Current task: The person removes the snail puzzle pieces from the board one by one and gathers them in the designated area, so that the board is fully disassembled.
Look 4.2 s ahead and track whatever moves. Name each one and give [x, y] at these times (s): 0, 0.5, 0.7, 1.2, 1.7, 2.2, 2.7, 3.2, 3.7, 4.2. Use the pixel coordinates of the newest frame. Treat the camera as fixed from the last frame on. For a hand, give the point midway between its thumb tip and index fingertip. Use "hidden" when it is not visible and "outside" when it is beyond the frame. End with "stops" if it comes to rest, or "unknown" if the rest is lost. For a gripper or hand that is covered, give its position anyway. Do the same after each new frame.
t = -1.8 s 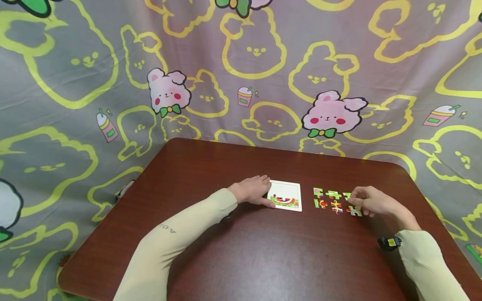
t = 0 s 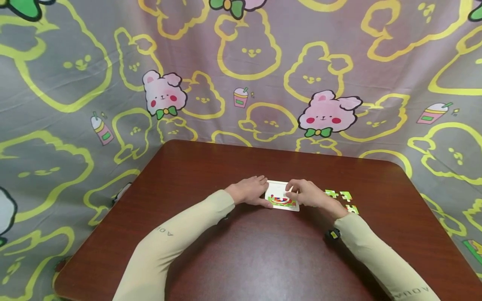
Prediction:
right hand: [286, 195] [279, 198] stops

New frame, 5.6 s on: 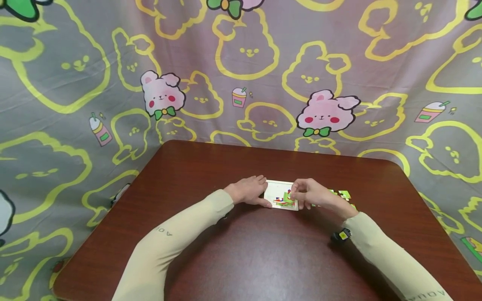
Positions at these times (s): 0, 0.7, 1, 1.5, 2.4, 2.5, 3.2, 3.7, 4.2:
green corner puzzle piece with pink patch: [289, 198] [304, 203] [311, 208] [320, 217] stops
right hand: [291, 197] [308, 204] [315, 209] [325, 216] [322, 215] [322, 215] [320, 208] [306, 202] [294, 200]

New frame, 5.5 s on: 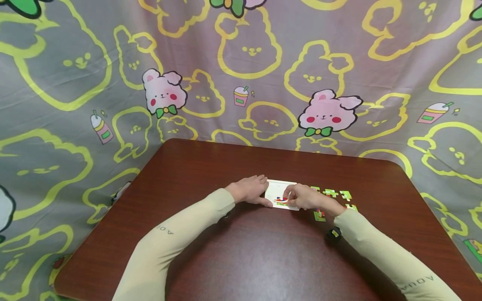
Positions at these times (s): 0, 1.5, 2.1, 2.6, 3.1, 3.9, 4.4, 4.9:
puzzle piece with striped snail shell: [282, 201] [281, 200] [287, 201] [300, 201] [316, 203] [331, 216] [336, 219] [335, 219]
right hand: [286, 203] [285, 198] [291, 200] [306, 200] [321, 202] [336, 216] [341, 219] [338, 220]

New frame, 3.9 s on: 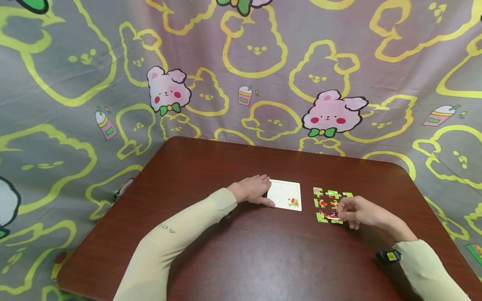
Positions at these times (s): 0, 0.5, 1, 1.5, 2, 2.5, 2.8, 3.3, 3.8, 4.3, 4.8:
right hand: [339, 217] [344, 220] [341, 221] [340, 217] [326, 207] [312, 203] [305, 203] [298, 204] stops

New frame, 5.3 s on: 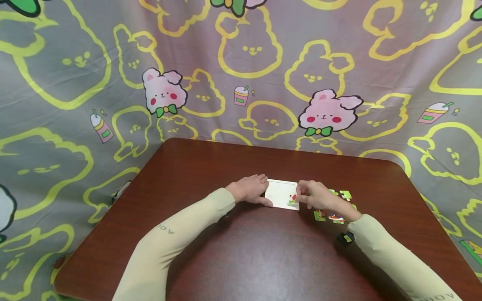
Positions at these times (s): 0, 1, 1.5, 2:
green corner puzzle piece with red patch: [294, 200] [339, 210] [358, 219] [359, 221]
right hand: [298, 199] [342, 211] [359, 218] [359, 221]

